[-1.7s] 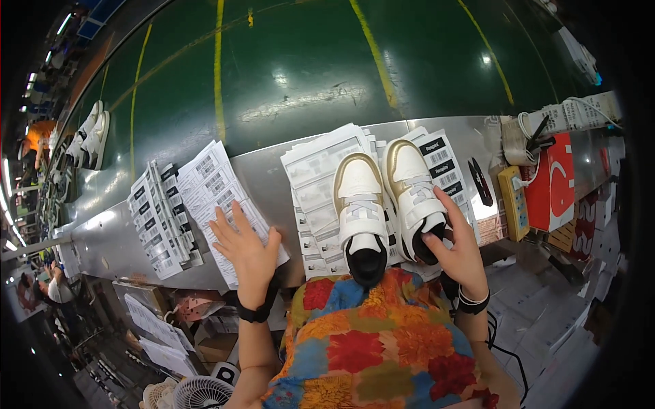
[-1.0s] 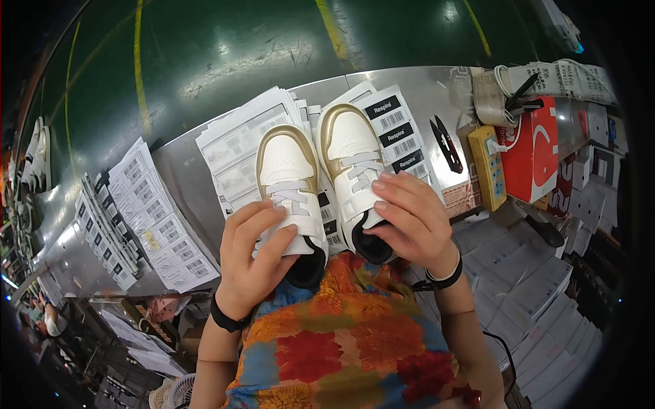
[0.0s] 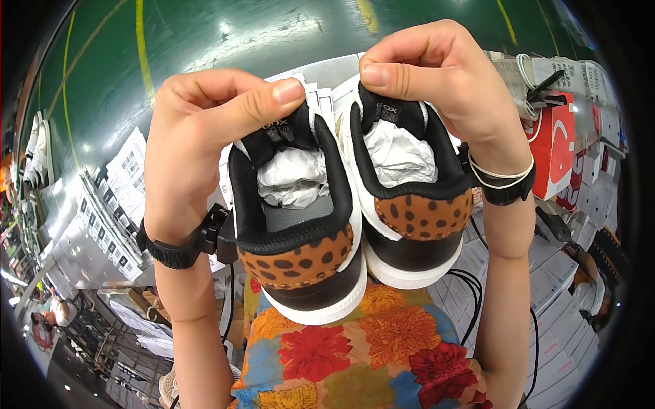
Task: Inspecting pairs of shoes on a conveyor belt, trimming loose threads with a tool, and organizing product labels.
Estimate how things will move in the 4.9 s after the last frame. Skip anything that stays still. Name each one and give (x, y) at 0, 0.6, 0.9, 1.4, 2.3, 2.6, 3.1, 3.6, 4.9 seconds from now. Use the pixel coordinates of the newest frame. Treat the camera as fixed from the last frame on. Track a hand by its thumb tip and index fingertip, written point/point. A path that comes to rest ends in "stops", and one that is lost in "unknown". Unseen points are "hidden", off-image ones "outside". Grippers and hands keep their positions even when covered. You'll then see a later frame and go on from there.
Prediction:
white and gold sneaker: (297, 215) (285, 176) (301, 227) (300, 234) (299, 240) (306, 191) (256, 178) (265, 151) (266, 10)
white and gold sneaker: (404, 189) (351, 158) (381, 212) (386, 219) (399, 235) (424, 175) (377, 175) (398, 153) (331, 7)
left hand: (296, 90)/(292, 101) (286, 227)/(255, 167) (277, 263)/(248, 201) (278, 282)/(244, 221) (267, 285)/(236, 214) (278, 242)/(227, 169) (297, 176)/(291, 142) (255, 168)/(262, 138) (322, 216)/(314, 153)
right hand: (363, 78)/(363, 79) (380, 208)/(392, 151) (400, 251)/(426, 185) (414, 260)/(439, 193) (412, 293)/(454, 218) (449, 247)/(485, 157) (424, 262)/(418, 187) (401, 198)/(384, 143) (334, 196)/(320, 167)

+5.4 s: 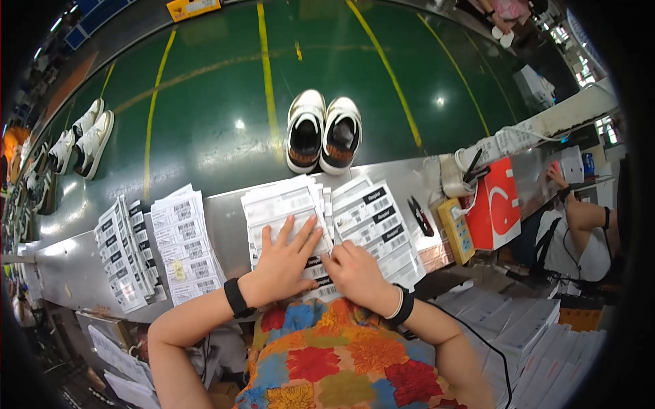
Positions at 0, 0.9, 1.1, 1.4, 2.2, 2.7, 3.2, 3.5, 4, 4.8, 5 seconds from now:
white and gold sneaker: (305, 131) (316, 124) (321, 119) (320, 101) (331, 114) (358, 102) (365, 98) stops
white and gold sneaker: (341, 135) (354, 131) (357, 130) (354, 113) (363, 122) (381, 100) (395, 106) stops
white and gold sneaker: (87, 121) (87, 121) (87, 121) (87, 121) (87, 121) (99, 113) (110, 132) (176, 141) (265, 220) (279, 224) (278, 219)
white and gold sneaker: (95, 144) (95, 144) (95, 144) (95, 144) (104, 129) (113, 139) (126, 122) (244, 163) (315, 233) (324, 223) (321, 216)
barcode label: (319, 271) (371, 234) (380, 237) (375, 223) (440, 92) stops
left hand: (309, 280)/(319, 230) (329, 183)/(351, 156) (353, 172)/(353, 145) (352, 147)/(343, 129) (103, 152)/(93, 138) (97, 157)/(88, 135) (113, 128)/(110, 138) (232, 209)/(208, 201) (271, 272)/(256, 253) (281, 211)/(275, 212) (279, 197)/(275, 201)
right hand: (330, 267)/(327, 257) (390, 248)/(388, 251) (426, 231)/(415, 239) (435, 215)/(425, 219) (380, 144)/(400, 124) (377, 138)/(383, 120) (357, 180)/(361, 139) (283, 280)/(319, 179) (329, 280)/(332, 252) (316, 195)/(319, 194) (312, 183)/(313, 185)

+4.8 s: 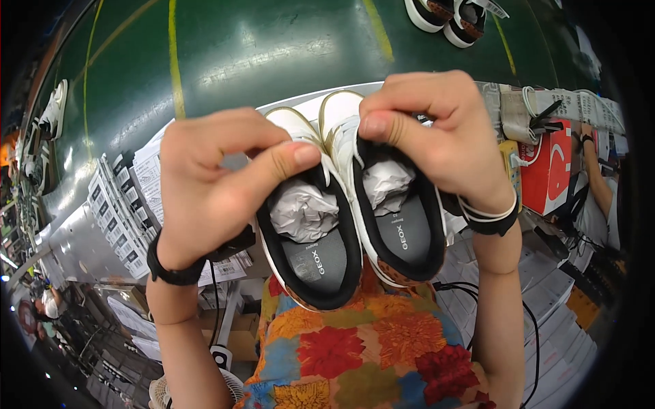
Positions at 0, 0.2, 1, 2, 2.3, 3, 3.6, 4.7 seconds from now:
white and gold sneaker: (307, 215) (306, 203) (294, 185) (286, 143) (287, 95) (317, 7) (317, 7) outside
white and gold sneaker: (389, 194) (387, 183) (364, 177) (484, 145) (447, 103) (389, 28) (389, 28) (423, 21)
barcode label: hidden hidden hidden hidden hidden (438, 181) (423, 196) (477, 42)
left hand: (305, 155)/(294, 156) (300, 130)/(293, 137) (301, 233)/(287, 179) (266, 159)/(274, 127) (240, 117)/(257, 97) (381, 196)/(395, 164) (368, 201)/(383, 169) (385, 92)/(392, 23)
right hand: (363, 126)/(366, 123) (356, 106)/(356, 108) (392, 218)/(371, 176) (445, 216)/(438, 145) (447, 134)/(442, 89) (398, 215)/(407, 200) (421, 199)/(420, 194) (464, 46)/(464, 52)

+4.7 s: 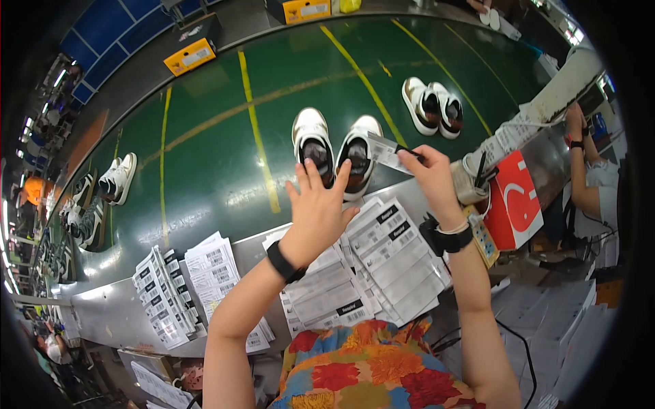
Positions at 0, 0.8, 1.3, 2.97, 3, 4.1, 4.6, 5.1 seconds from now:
white and gold sneaker: (313, 146) (345, 108) (416, 97) stops
white and gold sneaker: (358, 156) (389, 111) (447, 101) stops
white and gold sneaker: (110, 177) (110, 177) (110, 177) (282, 251) (288, 261) (301, 270) (297, 277) (292, 278)
white and gold sneaker: (122, 179) (122, 179) (122, 179) (350, 259) (355, 265) (379, 268) (348, 268) (360, 264)
barcode label: (394, 154) (399, 106) stops
left hand: (352, 208)/(346, 160) (367, 148)/(359, 136) (166, 214)/(145, 201) (318, 317)/(311, 301) (321, 316)/(316, 303) (290, 217)/(286, 221) (283, 299)/(272, 271) (267, 285)/(259, 260)
right hand: (396, 156)/(400, 159) (371, 172)/(389, 141) (346, 217)/(347, 192) (325, 307)/(358, 244) (332, 299)/(359, 244) (331, 200)/(336, 205) (356, 283)/(358, 243) (364, 267)/(372, 222)

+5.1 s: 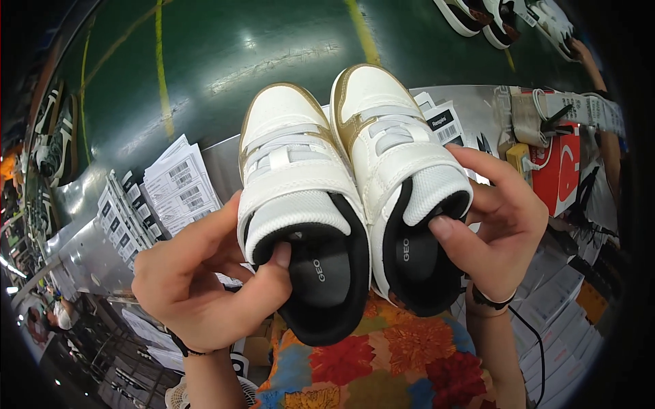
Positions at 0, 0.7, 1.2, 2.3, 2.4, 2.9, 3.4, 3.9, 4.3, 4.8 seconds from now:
white and gold sneaker: (302, 210) (284, 111) (337, 13) stops
white and gold sneaker: (401, 189) (405, 106) (412, 29) stops
barcode label: (355, 255) (355, 255) (355, 255) (401, 348) (505, 232) (434, 8) stops
banded stack of label sheets: (324, 193) (324, 193) (324, 193) (324, 193) (321, 202) (338, 189) (410, 204) (396, 223) (327, 188) (326, 183)
blank label backing sheet: hidden hidden (321, 186) (321, 186) (321, 194) (338, 182) (405, 195) (418, 228) (475, 257) hidden
left hand: (269, 251)/(248, 200) (244, 131)/(249, 103) (351, 248)/(359, 207) (342, 220)/(349, 212) (306, 213)/(304, 213) (329, 240)/(322, 229) (381, 257)/(387, 218) (381, 246)/(368, 248) (283, 181)/(283, 189) (293, 303)/(295, 299)
right hand: (437, 222)/(453, 143) (408, 147)/(396, 109) (390, 233)/(389, 207) (438, 344)/(457, 318) (542, 142)/(531, 138) (389, 176)/(389, 141) (434, 260)/(460, 213) (464, 271)/(461, 259) (504, 271)/(501, 268) (505, 222)/(504, 216)

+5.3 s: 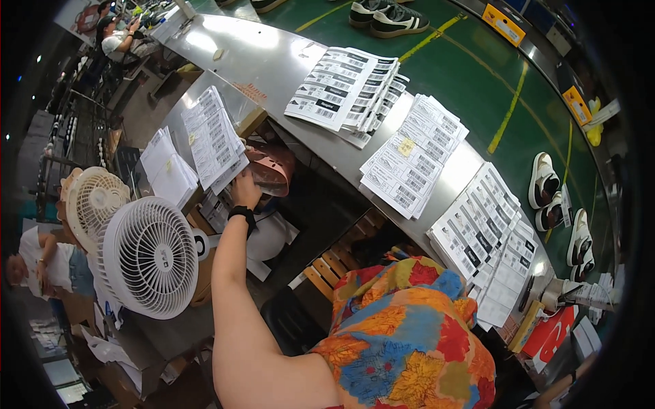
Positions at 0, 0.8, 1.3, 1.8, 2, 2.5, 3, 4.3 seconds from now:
white earbud case: hidden hidden (337, 223) (506, 266) (514, 273) (499, 276) (506, 272) (496, 291)
left hand: (254, 185)/(249, 171) (241, 166)/(236, 161) (333, 237)/(333, 199) (486, 290)/(520, 252) (518, 266)/(513, 248) (502, 265)/(496, 271) (509, 244)/(496, 263) (484, 304)/(497, 277)
right hand: (504, 365)/(502, 367) (508, 397)/(502, 403) (544, 314)/(548, 308) (501, 279)/(514, 257) (504, 285)/(522, 269) (498, 285)/(510, 271) (515, 268)/(514, 257) (504, 282)/(500, 276)

